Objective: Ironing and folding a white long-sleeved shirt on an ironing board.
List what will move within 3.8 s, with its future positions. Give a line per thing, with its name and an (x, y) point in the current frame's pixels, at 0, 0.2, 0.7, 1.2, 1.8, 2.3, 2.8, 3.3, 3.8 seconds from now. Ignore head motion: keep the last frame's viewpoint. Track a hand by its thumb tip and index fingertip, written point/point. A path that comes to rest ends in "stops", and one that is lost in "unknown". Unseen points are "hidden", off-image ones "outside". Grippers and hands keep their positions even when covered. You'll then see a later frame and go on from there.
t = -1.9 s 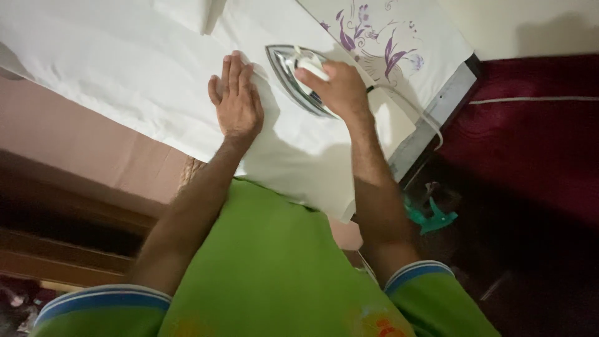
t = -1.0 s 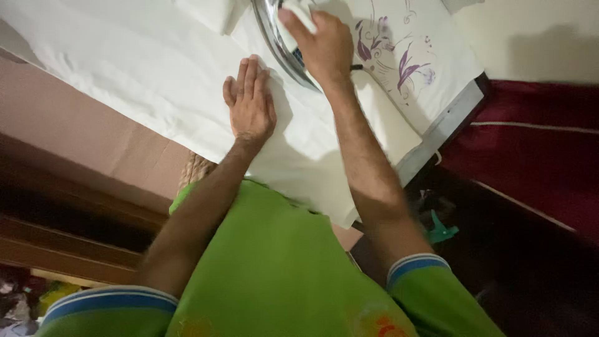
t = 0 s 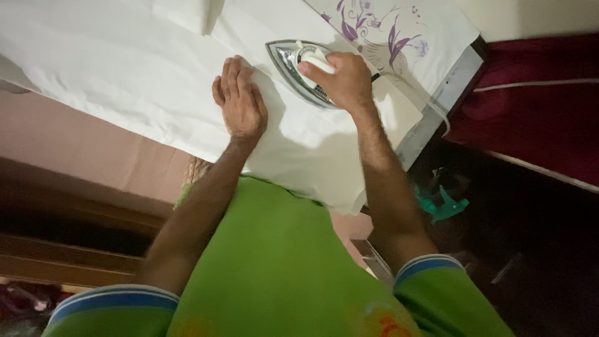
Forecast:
white and chrome clothes iron: (309, 72) (290, 55) (262, 22) (330, 75) (424, 70) (461, 41) (458, 32) (448, 47) (448, 47)
left hand: (252, 87)/(249, 67) (252, 86)/(247, 67) (252, 85)/(250, 70) (266, 75)/(267, 57) (284, 81)/(271, 46) (289, 87)/(276, 51) (289, 88)/(278, 53) (281, 81)/(280, 54) outside
right hand: (299, 68)/(325, 80) (284, 49)/(310, 65) (255, 14)/(274, 12) (308, 73)/(333, 80) (444, 70)/(422, 78) (466, 68)/(455, 58) (450, 62)/(443, 51) (420, 86)/(439, 80) (395, 109)/(401, 95)

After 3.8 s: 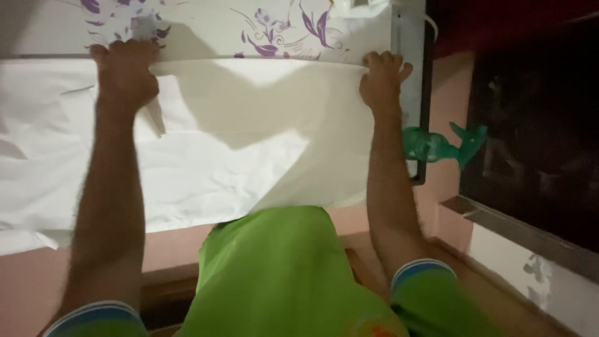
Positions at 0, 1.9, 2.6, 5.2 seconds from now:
white long-sleeved shirt: (168, 150) (168, 139) (148, 130) (103, 132)
right hand: (368, 76)/(367, 60) (379, 67)/(393, 40) (214, 89)/(209, 68) outside

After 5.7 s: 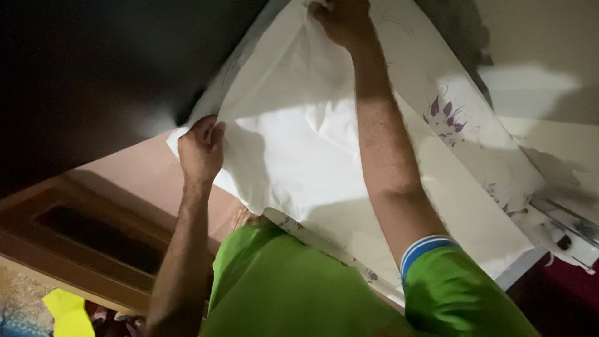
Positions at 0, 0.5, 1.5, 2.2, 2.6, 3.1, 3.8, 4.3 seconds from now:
white long-sleeved shirt: (342, 154) (335, 153) (383, 192) (383, 192) (383, 192) (383, 192) (383, 192) (399, 198)
left hand: (224, 126)/(219, 119) (219, 133)/(206, 127) (322, 189)/(331, 174) (362, 242)/(367, 213) (371, 274)/(382, 249) (394, 268)/(404, 245) (448, 235)/(455, 206) (466, 239)/(482, 235)

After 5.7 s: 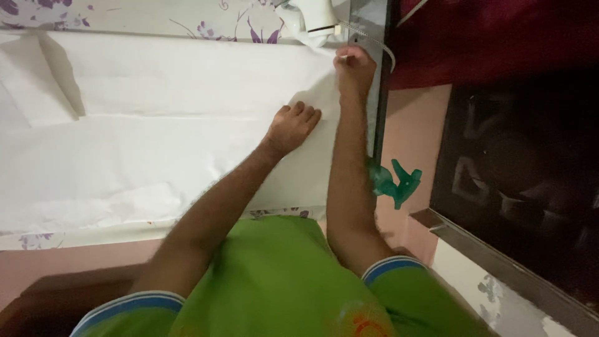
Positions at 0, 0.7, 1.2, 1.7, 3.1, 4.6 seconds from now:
white and chrome clothes iron: (309, 19) (309, 19) (309, 19) outside (126, 154) (123, 147)
white long-sleeved shirt: (108, 136) (92, 129) (92, 129) (92, 129) (92, 129) (132, 108)
left hand: (310, 123)/(316, 112) (254, 86)/(236, 51) (308, 133)/(307, 96) (207, 160)/(183, 131) (65, 172)/(38, 160) (46, 161)/(34, 157)
right hand: (335, 60)/(338, 55) (252, 96)/(260, 60) (306, 53)/(342, 30) (307, 13)/outside (83, 173)/(113, 158) (78, 161)/(109, 146)

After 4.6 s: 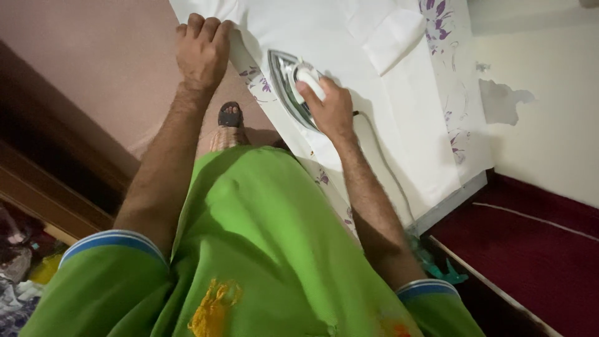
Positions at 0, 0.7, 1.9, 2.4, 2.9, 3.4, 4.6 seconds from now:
white and chrome clothes iron: (299, 90) (280, 60) (266, 58) (260, 39) (278, 56) (309, 111) (343, 133)
left hand: (224, 33)/(224, 21) (223, 38)/(224, 30) (226, 45)/(228, 38) (226, 48)/(230, 39) (219, 46)/(229, 26) (268, 56)/(261, 25) (265, 51)/(255, 18)
right hand: (298, 85)/(308, 88) (280, 35)/(281, 53) (266, 36)/(275, 52) (271, 4)/(282, 19) (276, 34)/(286, 49) (304, 110)/(313, 113) (327, 133)/(332, 115)

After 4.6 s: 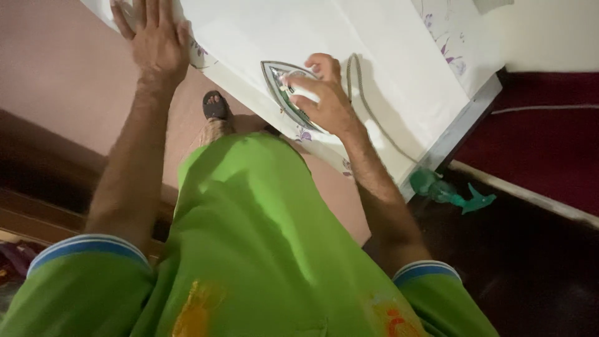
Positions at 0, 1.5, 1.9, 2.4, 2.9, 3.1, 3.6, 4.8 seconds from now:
white and chrome clothes iron: (298, 95) (305, 100) (266, 79) (236, 50) (218, 41) (209, 29) (223, 19) (229, 57)
white long-sleeved shirt: (290, 28) (290, 28) (290, 28) (312, 55) (300, 54) (296, 50) (303, 53) (290, 42)
left hand: (187, 19)/outside (186, 35)/outside (142, 21)/(122, 1) (176, 44)/(171, 44) (186, 64)/(181, 57) (182, 58)/(173, 44) outside outside
right hand: (288, 100)/(286, 77) (306, 94)/(317, 101) (261, 67)/(280, 77) (225, 28)/(237, 47) (212, 21)/(235, 41) (200, 8)/(229, 28) (216, 1)/(231, 9) (225, 51)/(237, 55)

